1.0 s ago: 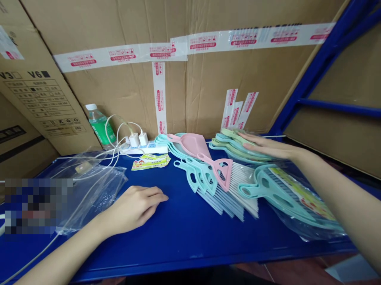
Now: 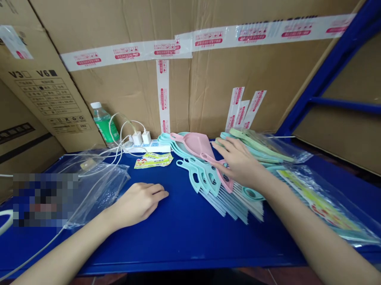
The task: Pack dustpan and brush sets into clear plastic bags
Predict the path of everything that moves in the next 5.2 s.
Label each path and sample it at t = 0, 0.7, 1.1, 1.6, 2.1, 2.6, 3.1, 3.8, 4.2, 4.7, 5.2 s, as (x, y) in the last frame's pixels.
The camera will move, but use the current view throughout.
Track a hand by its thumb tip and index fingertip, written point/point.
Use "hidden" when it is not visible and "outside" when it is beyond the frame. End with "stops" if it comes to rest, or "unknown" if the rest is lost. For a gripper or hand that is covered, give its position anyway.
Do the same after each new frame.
pink dustpan: (196, 144) (196, 144) (198, 143) (183, 141) (166, 166) (160, 189) (159, 211) (162, 214) (161, 214) (162, 213) (162, 211)
pink hand brush with white bristles: (229, 179) (230, 180) (232, 177) (231, 177) (222, 170) (211, 170) (179, 186) (161, 200) (160, 200) (158, 206) (155, 205)
left hand: (158, 198)/(168, 197) (183, 160)/(188, 156) (191, 150)/(190, 154) (173, 153)/(175, 156) (143, 182)/(152, 187) (137, 206)/(142, 217) (129, 191)/(129, 198) (128, 182)/(123, 196) (129, 182)/(124, 194) (132, 182)/(125, 195) (135, 182)/(127, 195)
right hand: (210, 160)/(209, 147) (215, 166)/(212, 167) (215, 164)/(213, 166) (212, 164)/(210, 164) (205, 166)/(200, 165) (193, 171)/(189, 171) (157, 196)/(149, 194) (140, 195)/(135, 191) (138, 196)/(128, 189) (155, 217)/(146, 191) (149, 219)/(147, 186)

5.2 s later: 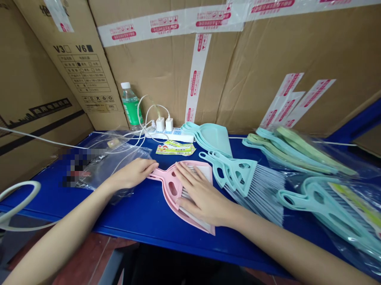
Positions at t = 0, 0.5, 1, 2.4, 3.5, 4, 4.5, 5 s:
left hand: (159, 165)/(151, 176) (166, 170)/(156, 177) (165, 171)/(159, 178) (164, 172)/(161, 178) (165, 174)/(160, 179) (164, 175)/(160, 182) (164, 178)/(158, 181) (164, 178)/(160, 183)

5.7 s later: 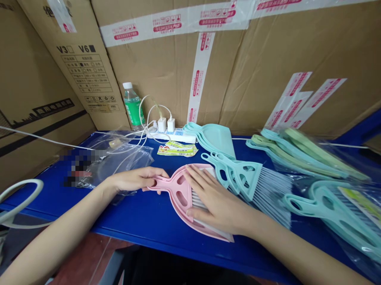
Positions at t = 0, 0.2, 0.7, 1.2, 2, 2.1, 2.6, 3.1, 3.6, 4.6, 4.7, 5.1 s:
pink dustpan: (192, 199) (192, 200) (189, 200) (185, 199) (181, 198) stops
pink hand brush with white bristles: (189, 195) (189, 196) (187, 196) (183, 195) (180, 192) stops
yellow-green paper label: hidden hidden hidden (174, 147) (174, 147) (174, 147) (174, 147) (184, 159) (193, 178) (197, 187) (197, 188) (198, 191)
left hand: (164, 185)/(169, 185) (165, 186)/(168, 186) (160, 189)/(166, 186) (155, 188)/(163, 187) (150, 153)/(157, 153) (151, 153)/(160, 151) (153, 154)/(161, 155) (175, 167)/(172, 170) (193, 198)/(197, 199) (192, 199)/(195, 200) (193, 201)/(195, 202) (197, 208)/(198, 208)
right hand: (183, 212)/(181, 174) (184, 212)/(181, 174) (184, 213)/(181, 175) (188, 210)/(185, 174) (189, 206)/(188, 174) (189, 206)/(186, 174) (190, 207)/(187, 175) (190, 204)/(187, 174) (202, 184)/(188, 173) (197, 187)/(196, 172) (197, 187)/(197, 171) (194, 191)/(193, 173)

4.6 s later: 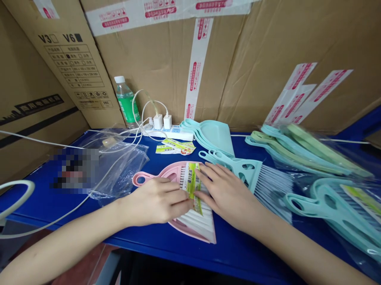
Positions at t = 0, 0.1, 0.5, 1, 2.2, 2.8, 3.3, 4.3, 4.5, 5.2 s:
yellow-green paper label: (194, 188) (194, 188) (195, 192) (196, 194) (194, 195) (194, 195) (194, 195) (198, 196) stops
left hand: (188, 202)/(191, 202) (189, 204)/(191, 204) (193, 212)/(194, 211) (195, 219)/(196, 216) (192, 223)/(192, 218) (191, 225)/(187, 224) (192, 227)/(187, 227) (194, 228)/(193, 224) (187, 210)/(187, 207) (170, 178)/(169, 172)
right hand: (194, 187)/(193, 171) (194, 187)/(194, 170) (191, 192)/(190, 172) (191, 194)/(186, 176) (190, 198)/(183, 176) (191, 198)/(183, 176) (191, 196)/(187, 174) (192, 199)/(190, 172) (192, 198)/(190, 171) (190, 215)/(187, 175)

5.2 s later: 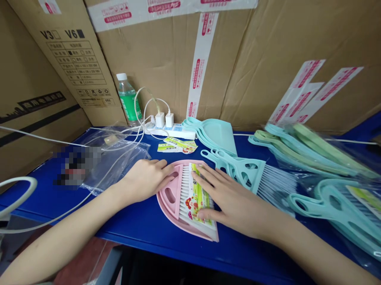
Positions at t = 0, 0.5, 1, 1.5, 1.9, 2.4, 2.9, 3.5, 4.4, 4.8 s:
pink hand brush with white bristles: (179, 192) (179, 192) (182, 187) (181, 188) (183, 186) stops
yellow-green paper label: (201, 196) (201, 194) (201, 190) (202, 191) (202, 187) stops
clear plastic bag: (115, 165) (115, 165) (115, 165) (115, 165) (115, 165) (115, 165) (115, 169) (117, 170) (129, 176) (133, 176)
left hand: (172, 176)/(171, 170) (172, 174)/(170, 170) (174, 169)/(171, 168) (170, 171)/(172, 166) (168, 173)/(171, 167) (141, 153)/(143, 153) (127, 159)/(126, 160) (131, 161)/(133, 164) (153, 166)/(144, 170) (158, 162)/(151, 168)
right hand: (192, 214)/(188, 173) (192, 211)/(186, 175) (189, 220)/(180, 183) (189, 242)/(175, 190) (190, 233)/(172, 197) (189, 230)/(173, 200) (191, 231)/(171, 197) (191, 230)/(171, 199) (190, 229)/(172, 198) (191, 234)/(172, 198)

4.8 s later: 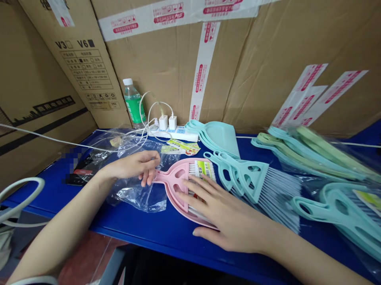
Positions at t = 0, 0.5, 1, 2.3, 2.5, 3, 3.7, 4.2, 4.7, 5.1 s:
pink dustpan: (188, 192) (188, 192) (187, 191) (185, 188) (185, 187) (185, 182) (188, 179) (187, 177) (186, 180) (186, 183)
pink hand brush with white bristles: (186, 187) (186, 187) (185, 187) (183, 184) (184, 183) (183, 178) (186, 175) (186, 173) (184, 176) (184, 179)
yellow-green paper label: (205, 188) (205, 188) (205, 189) (204, 187) (203, 186) (202, 181) (206, 175) (207, 173) (205, 176) (205, 179)
clear plastic bag: (139, 176) (138, 175) (138, 175) (138, 174) (137, 173) (135, 170) (137, 170) (145, 180) (147, 187) (148, 189)
left hand: (162, 163)/(155, 169) (157, 175)/(157, 179) (153, 180)/(161, 172) (155, 179)/(164, 174) (154, 179)/(163, 173) (153, 175)/(159, 169) (161, 174)/(169, 170) (168, 179)/(172, 178) (150, 154)/(152, 153) (147, 157)/(146, 154)
right hand: (194, 234)/(176, 198) (197, 234)/(175, 198) (196, 230)/(174, 198) (199, 188)/(192, 167) (203, 180)/(194, 162) (208, 169)/(203, 150) (208, 171)/(207, 149) (208, 169)/(209, 146) (206, 172)/(206, 152) (205, 173)/(202, 156)

